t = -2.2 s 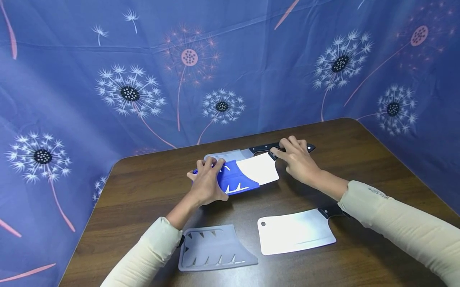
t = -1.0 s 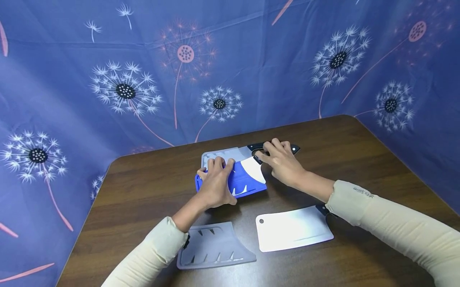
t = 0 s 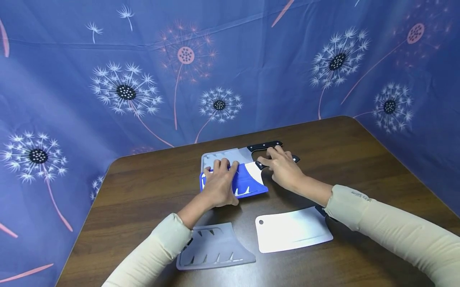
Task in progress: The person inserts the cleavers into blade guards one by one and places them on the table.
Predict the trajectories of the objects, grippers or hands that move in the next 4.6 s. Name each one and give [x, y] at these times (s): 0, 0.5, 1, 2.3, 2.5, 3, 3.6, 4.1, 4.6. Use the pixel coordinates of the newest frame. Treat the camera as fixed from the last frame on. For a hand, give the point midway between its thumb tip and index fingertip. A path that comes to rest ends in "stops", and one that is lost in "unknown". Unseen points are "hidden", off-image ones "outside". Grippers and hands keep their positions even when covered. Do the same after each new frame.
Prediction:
blue blade guard: [234, 182] [235, 184] [235, 190] stops
steel cleaver with black handle: [252, 171] [253, 174] [253, 180] stops
left hand: [243, 182] [244, 186] [243, 190] [242, 191] [239, 194] [233, 212] [228, 232] [227, 244] [224, 247]
right hand: [270, 164] [271, 168] [270, 172] [278, 176] [284, 179] [299, 186] [316, 191] [328, 196] [329, 205]

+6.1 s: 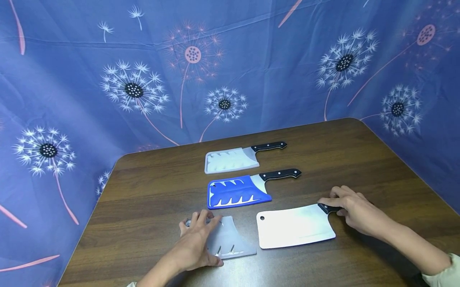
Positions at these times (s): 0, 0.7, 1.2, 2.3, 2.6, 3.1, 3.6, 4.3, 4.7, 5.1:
translucent grey blade guard: [216, 238] [218, 221] [218, 215] [217, 214] [218, 215] [222, 217] [220, 215] [223, 216] [218, 213] [217, 213]
large steel cleaver with black handle: [306, 224] [306, 202] [305, 201] [306, 200] [307, 200] [305, 201] [306, 203] [303, 202] [305, 205] [305, 205]
left hand: [225, 241] [227, 223] [226, 217] [226, 216] [227, 216] [231, 218] [229, 217] [231, 218] [227, 215] [226, 214]
right hand: [337, 209] [345, 192] [347, 191] [348, 189] [350, 191] [349, 192] [348, 194] [348, 198] stops

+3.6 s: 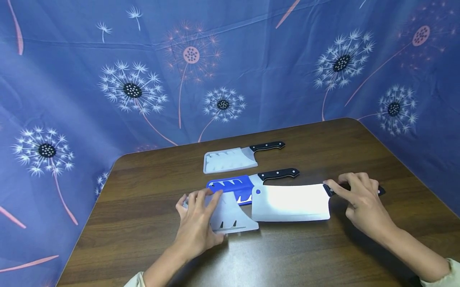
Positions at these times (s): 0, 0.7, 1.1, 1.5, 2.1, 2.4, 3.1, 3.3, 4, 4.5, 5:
translucent grey blade guard: [218, 214] [221, 215] [216, 213] [215, 212] [221, 212] [227, 214] [236, 217] [238, 216] [239, 221] [239, 227] [242, 235]
large steel cleaver with black handle: [304, 202] [300, 201] [303, 204] [303, 204] [290, 210] [279, 214] [261, 216] [256, 215] [256, 219] [257, 225] [259, 232]
left hand: [227, 216] [230, 217] [226, 214] [225, 214] [233, 214] [239, 215] [246, 217] [248, 217] [248, 222] [249, 228] [251, 237]
right hand: [345, 192] [345, 196] [348, 198] [347, 198] [332, 202] [322, 204] [300, 205] [295, 204] [292, 207] [288, 213] [288, 221]

